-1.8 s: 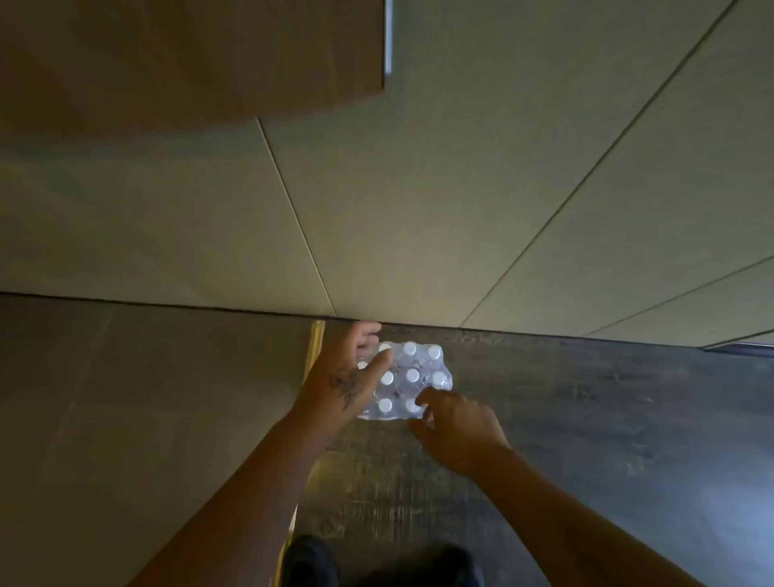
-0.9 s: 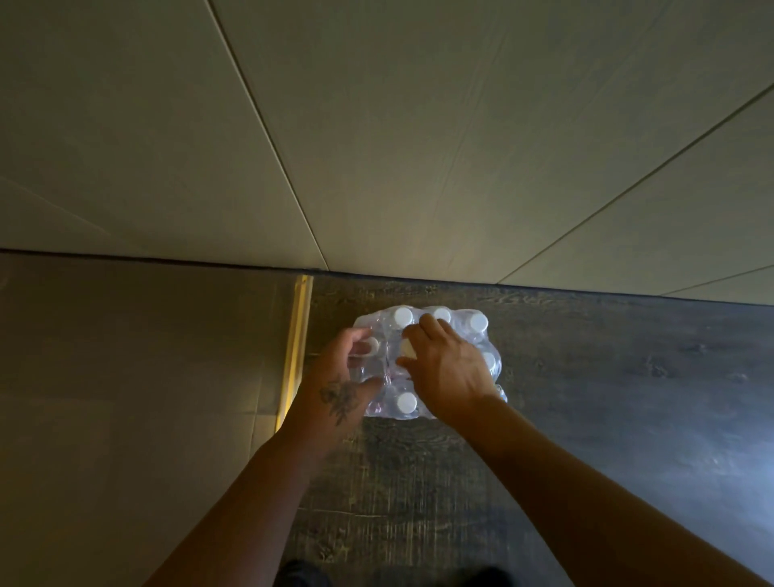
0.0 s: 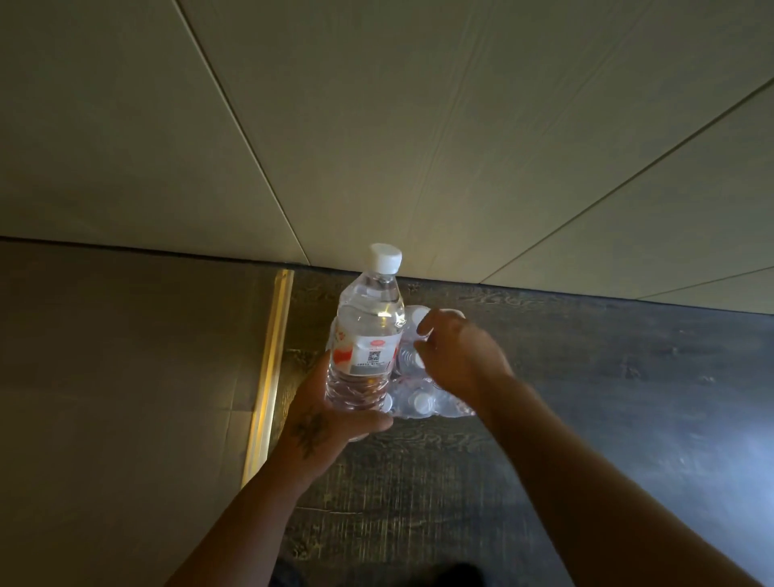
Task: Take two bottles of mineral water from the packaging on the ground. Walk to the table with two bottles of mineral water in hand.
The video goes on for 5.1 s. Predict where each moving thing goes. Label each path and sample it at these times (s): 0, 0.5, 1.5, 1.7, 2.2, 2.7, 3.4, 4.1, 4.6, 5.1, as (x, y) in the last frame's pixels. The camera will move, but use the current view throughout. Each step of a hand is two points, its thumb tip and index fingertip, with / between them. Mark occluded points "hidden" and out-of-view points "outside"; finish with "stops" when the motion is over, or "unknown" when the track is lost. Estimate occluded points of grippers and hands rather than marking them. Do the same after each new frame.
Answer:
clear water bottle with red-white label: (366, 339) (357, 344) (365, 282) (380, 279) (353, 272) (341, 268) hidden hidden hidden hidden
clear water bottle with red-white label: hidden hidden (425, 305) (437, 303) (423, 286) (452, 289) hidden hidden hidden hidden
left hand: (396, 424)/(369, 356) (391, 429)/(360, 356) (409, 369)/(382, 295) (419, 370)/(389, 298) (396, 350)/(369, 294) (386, 361)/(357, 304) unknown
right hand: (419, 337)/(423, 328) (410, 352)/(419, 331) (423, 287)/(449, 278) (416, 297)/(439, 272) (385, 305)/(421, 262) (424, 313)/(442, 274) unknown

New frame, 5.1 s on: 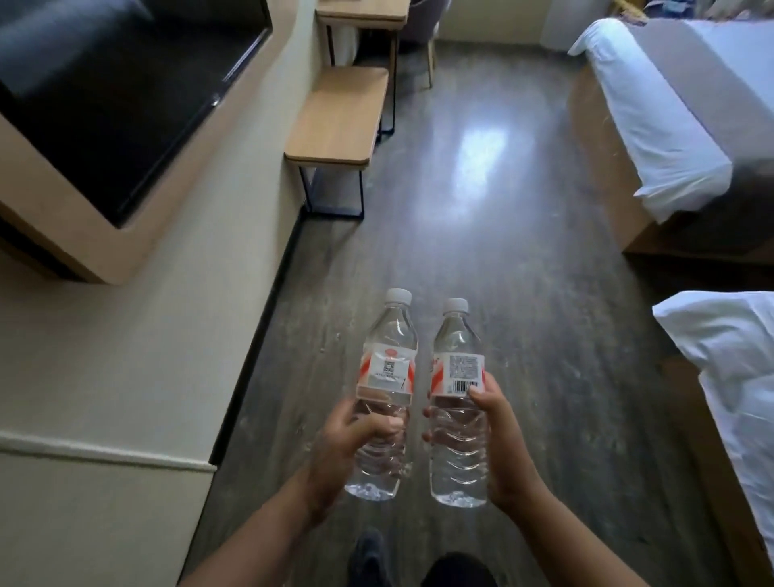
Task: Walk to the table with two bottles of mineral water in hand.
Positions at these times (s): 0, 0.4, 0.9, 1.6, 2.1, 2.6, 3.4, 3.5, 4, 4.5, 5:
clear water bottle with red-white label: (385, 395) (449, 206) (478, 99) (471, 15) outside outside outside outside outside outside outside
clear water bottle with red-white label: (457, 403) (508, 215) (520, 108) (507, 18) outside outside outside outside outside outside outside
left hand: (397, 421)/(398, 394) (462, 216)/(457, 215) (490, 101)/(485, 109) (479, 13)/(475, 22) outside outside outside outside outside outside outside
right hand: (469, 390)/(450, 371) (516, 200)/(497, 200) (524, 94)/(509, 102) (511, 7)/(500, 17) outside outside outside outside outside outside outside

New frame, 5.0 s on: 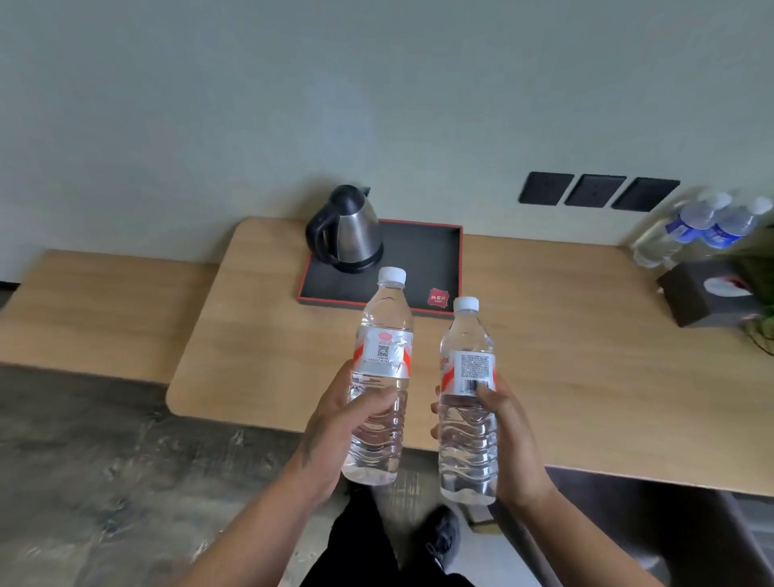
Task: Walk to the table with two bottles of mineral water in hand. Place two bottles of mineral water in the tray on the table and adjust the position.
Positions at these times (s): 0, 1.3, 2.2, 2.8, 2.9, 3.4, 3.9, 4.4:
clear water bottle with red-white label: (381, 375) (382, 249) (416, 213) (419, 214) (420, 214) (422, 208) (420, 199) (418, 199)
clear water bottle with red-white label: (467, 401) (430, 266) (447, 215) (449, 213) (449, 213) (449, 215) (444, 204) (448, 205)
left hand: (392, 394)/(391, 356) (389, 264)/(391, 247) (418, 238)/(416, 213) (421, 234)/(417, 210) (422, 234)/(418, 209) (423, 223)/(418, 193) (421, 180)/(434, 171) (412, 180)/(425, 175)
right hand: (470, 385)/(451, 375) (424, 256)/(428, 260) (440, 228)/(452, 208) (445, 230)/(455, 208) (446, 229)/(454, 207) (451, 229)/(458, 200) (445, 186)/(450, 173) (445, 184)/(464, 179)

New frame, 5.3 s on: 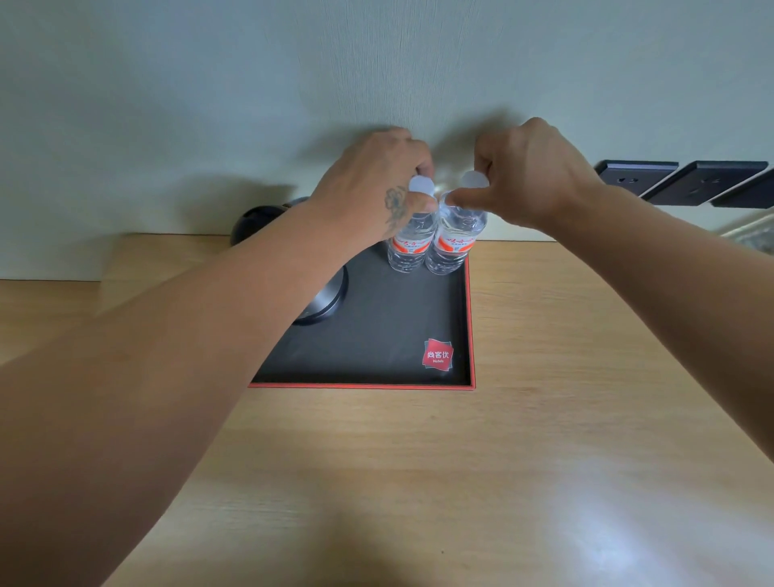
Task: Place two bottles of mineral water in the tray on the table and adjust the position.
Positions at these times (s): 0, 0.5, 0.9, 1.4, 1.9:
left hand: (434, 201)/(422, 176) (421, 214)/(421, 179) (414, 206)/(417, 180) (418, 207)/(422, 177) (421, 214)/(422, 181)
right hand: (450, 197)/(487, 180) (456, 210)/(482, 181) (454, 203)/(489, 181) (462, 214)/(494, 187) (453, 218)/(493, 187)

